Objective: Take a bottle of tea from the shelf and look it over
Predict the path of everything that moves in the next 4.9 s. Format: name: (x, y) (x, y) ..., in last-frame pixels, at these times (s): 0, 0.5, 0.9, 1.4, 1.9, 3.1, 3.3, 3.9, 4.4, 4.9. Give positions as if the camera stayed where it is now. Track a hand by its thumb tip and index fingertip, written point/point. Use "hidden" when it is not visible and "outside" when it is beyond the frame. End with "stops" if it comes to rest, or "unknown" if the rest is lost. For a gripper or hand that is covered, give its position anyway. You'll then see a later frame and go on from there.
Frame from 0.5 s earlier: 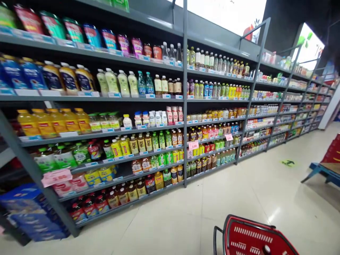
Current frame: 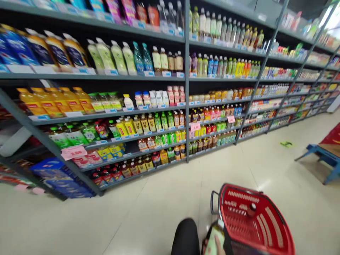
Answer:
left hand: outside/(208, 245) outside outside outside outside outside/(210, 247) outside/(209, 249) outside/(209, 251) stops

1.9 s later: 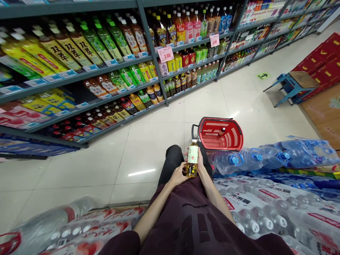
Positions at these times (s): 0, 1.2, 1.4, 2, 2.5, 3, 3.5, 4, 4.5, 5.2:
right hand: (198, 147)/(187, 148) (199, 148)/(194, 147) (199, 148)/(193, 147) (198, 148)/(193, 147) (199, 148)/(193, 147) (202, 148)/(194, 147) (204, 148)/(195, 148) (206, 150)/(197, 149) (206, 150)/(197, 149) (202, 143)/(189, 146)

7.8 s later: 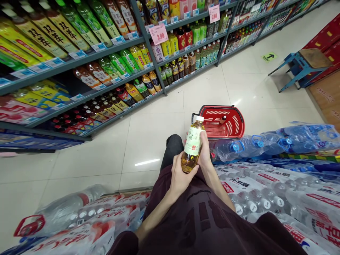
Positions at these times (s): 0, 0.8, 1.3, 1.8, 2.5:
tea bottle with pale green label and white cap: (193, 145) (193, 149) (193, 149) (196, 153) (198, 153)
left hand: (196, 165)/(186, 152) (190, 168)/(195, 162) (192, 166)/(195, 160) (198, 175)/(194, 160) (186, 164)/(198, 170)
right hand: (202, 132)/(195, 131) (193, 135)/(189, 134) (195, 133)/(188, 135) (201, 135)/(190, 137) (209, 136)/(196, 132)

